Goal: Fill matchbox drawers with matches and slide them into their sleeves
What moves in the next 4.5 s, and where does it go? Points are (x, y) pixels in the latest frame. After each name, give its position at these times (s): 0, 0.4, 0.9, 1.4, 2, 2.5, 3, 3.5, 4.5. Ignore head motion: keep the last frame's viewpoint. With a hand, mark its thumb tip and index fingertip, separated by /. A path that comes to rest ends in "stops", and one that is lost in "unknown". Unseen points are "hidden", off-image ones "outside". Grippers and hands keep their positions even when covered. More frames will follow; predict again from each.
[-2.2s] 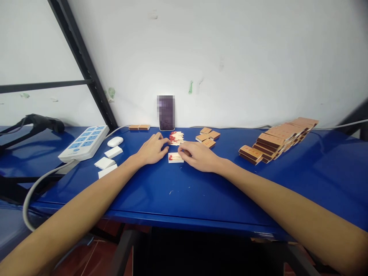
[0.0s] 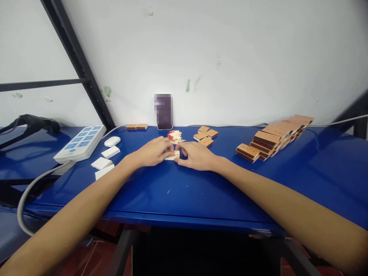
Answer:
white matchbox drawer: (174, 156) (173, 155) (171, 154) (172, 154) (172, 155) (181, 151) (176, 150) (174, 152) (176, 153)
left hand: (174, 153)/(171, 155) (174, 153)/(170, 156) (168, 145)/(172, 144) (168, 146)/(171, 144) (168, 146)/(168, 147) (167, 147)/(164, 150) (169, 145)/(166, 150) (171, 142)/(169, 147) (173, 146)/(174, 146)
right hand: (176, 159)/(179, 155) (177, 159)/(178, 154) (175, 159)/(177, 153) (176, 159)/(178, 153) (177, 159)/(178, 153) (183, 153)/(186, 149) (181, 153)/(180, 149) (179, 156)/(177, 151) (180, 157)/(181, 152)

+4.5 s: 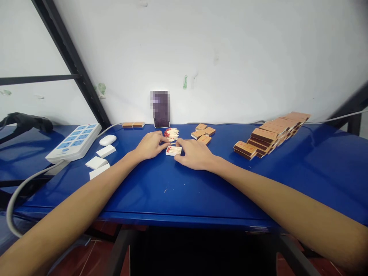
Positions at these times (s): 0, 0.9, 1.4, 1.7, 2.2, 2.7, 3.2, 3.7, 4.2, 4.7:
left hand: (170, 144)/(171, 144) (160, 142)/(158, 147) (171, 147)/(168, 153) (172, 148)/(171, 151) (168, 143)/(168, 145) (164, 142)/(167, 141) (164, 143)/(168, 140) (164, 143)/(168, 141) (163, 144)/(161, 148) (165, 142)/(163, 147)

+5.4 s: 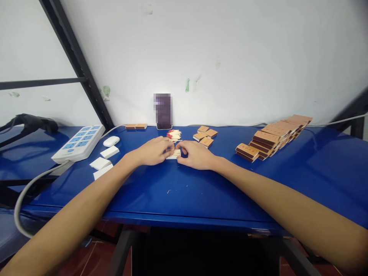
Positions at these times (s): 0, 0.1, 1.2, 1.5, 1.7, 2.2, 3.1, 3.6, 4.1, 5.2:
left hand: (173, 152)/(172, 154) (173, 151)/(172, 153) (174, 141)/(173, 139) (174, 141)/(173, 143) (172, 140)/(172, 141) (169, 152)/(168, 153) (172, 141)/(170, 142) (168, 144)/(166, 147) (170, 143)/(168, 148) (165, 141)/(167, 142)
right hand: (179, 158)/(178, 154) (179, 157)/(178, 153) (178, 149)/(178, 151) (176, 150)/(179, 148) (175, 159)/(179, 153) (176, 158)/(180, 152) (178, 158)/(177, 154) (178, 157)/(176, 155) (178, 155)/(177, 143) (177, 152)/(170, 151)

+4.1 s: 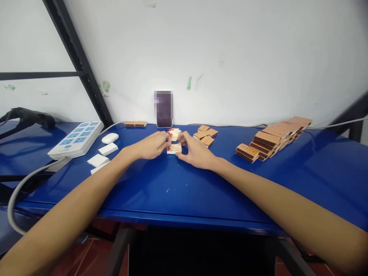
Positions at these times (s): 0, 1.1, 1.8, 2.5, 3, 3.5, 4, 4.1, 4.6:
left hand: (169, 142)/(167, 147) (165, 139)/(166, 140) (166, 141)/(168, 140) (163, 137)/(161, 141) (173, 145)/(170, 149) (166, 140)/(166, 139) (166, 140)/(166, 139) (166, 140)/(166, 138) (165, 141)/(164, 143)
right hand: (178, 154)/(177, 142) (176, 151)/(170, 150) (176, 152)/(176, 149) (176, 152)/(176, 145) (176, 153)/(178, 143) (176, 152)/(174, 148) stops

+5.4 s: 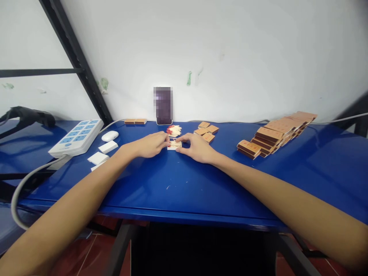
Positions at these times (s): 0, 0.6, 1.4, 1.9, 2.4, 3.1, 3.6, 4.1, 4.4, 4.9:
white matchbox drawer: (174, 146) (175, 145) (177, 142) (176, 142) (174, 144) (182, 147) (188, 149) (189, 149) hidden hidden
orange matchbox sleeve: (208, 137) (208, 137) (190, 141) (188, 141) (182, 144) (182, 145) (182, 146) (182, 146) (176, 142) (177, 143)
left hand: (170, 142)/(166, 146) (172, 141)/(176, 138) (175, 145)/(172, 143) (174, 147)/(175, 142) (179, 150)/(184, 129) (179, 151)/(184, 137) (178, 151)/(182, 130) (179, 153)/(183, 137) (176, 150)/(176, 140) (175, 150)/(175, 139)
right hand: (177, 149)/(174, 143) (182, 145)/(174, 133) (191, 146)/(186, 142) (188, 145)/(182, 137) (181, 149)/(176, 141) (180, 150)/(175, 142) (186, 143)/(174, 140) (185, 142)/(186, 146) (195, 134)/(194, 138) (200, 141)/(190, 139)

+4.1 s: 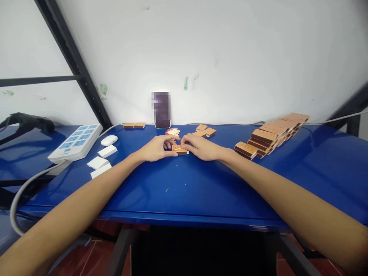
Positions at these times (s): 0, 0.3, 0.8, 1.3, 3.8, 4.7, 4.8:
orange matchbox sleeve: (181, 150) (175, 146) (175, 146) (177, 147) hidden (245, 147) (245, 147)
white matchbox drawer: (100, 171) (100, 171) (100, 171) (100, 171) (170, 152) (182, 147) (179, 150)
left hand: (178, 156)/(181, 140) (174, 153)/(175, 143) (174, 153)/(174, 142) (176, 155)/(177, 143) (169, 162)/(178, 156) (165, 142)/(168, 142) (166, 141)/(167, 143)
right hand: (184, 145)/(184, 149) (193, 137)/(193, 141) (198, 143)/(189, 142) (184, 144)/(184, 146) (239, 156)/(224, 152) (184, 152)/(178, 151) (182, 155)/(178, 154)

